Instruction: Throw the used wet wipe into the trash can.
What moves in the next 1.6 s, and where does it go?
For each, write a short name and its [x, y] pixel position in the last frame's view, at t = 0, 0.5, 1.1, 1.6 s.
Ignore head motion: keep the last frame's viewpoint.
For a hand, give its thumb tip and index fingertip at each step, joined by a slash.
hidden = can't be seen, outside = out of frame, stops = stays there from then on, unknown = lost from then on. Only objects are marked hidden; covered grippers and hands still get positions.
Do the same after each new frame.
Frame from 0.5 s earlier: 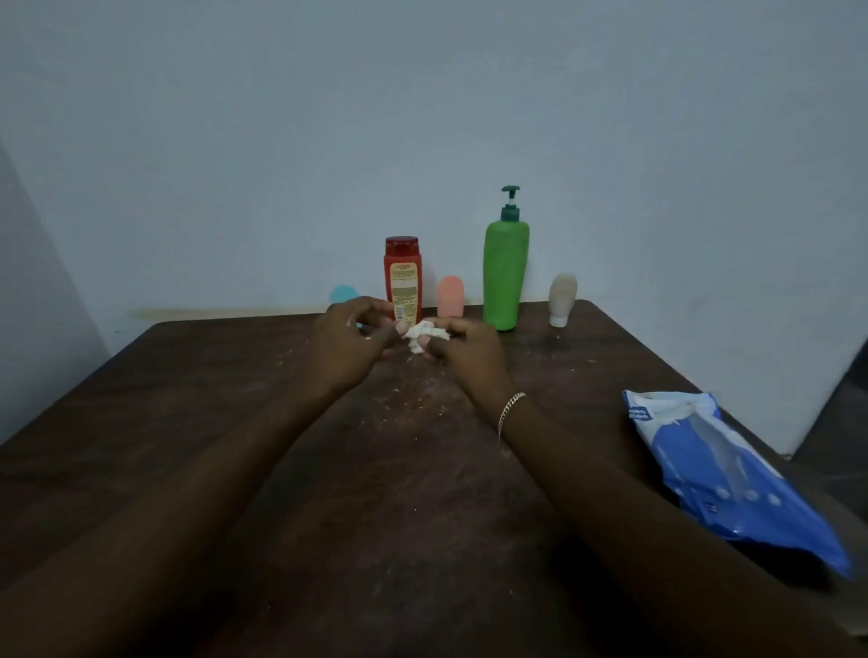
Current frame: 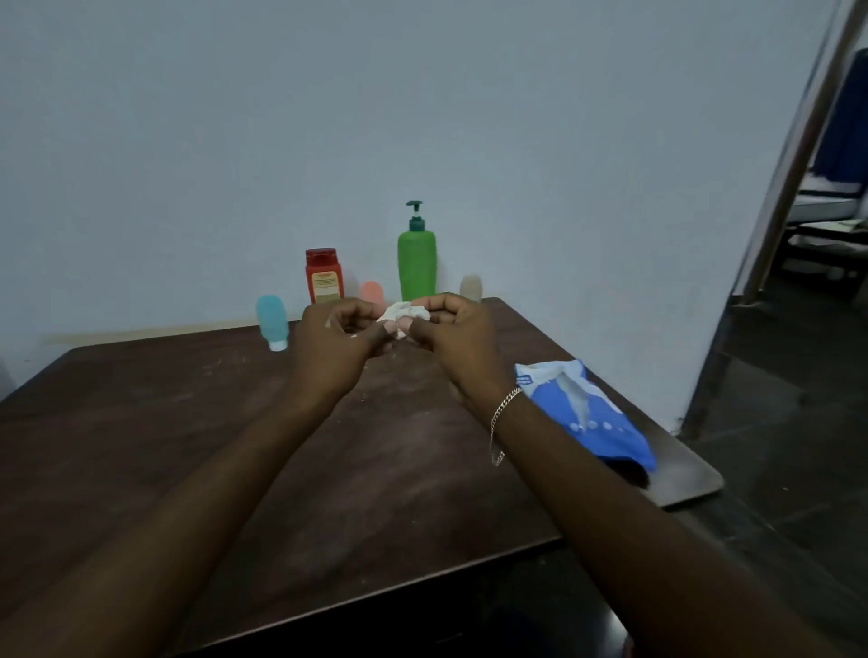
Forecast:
crumpled white wet wipe: [403, 315] [689, 389] outside outside
left hand: [396, 323]/[389, 315] [662, 397]/[664, 391] outside outside
right hand: [402, 325]/[411, 314] [701, 406]/[697, 388] outside outside

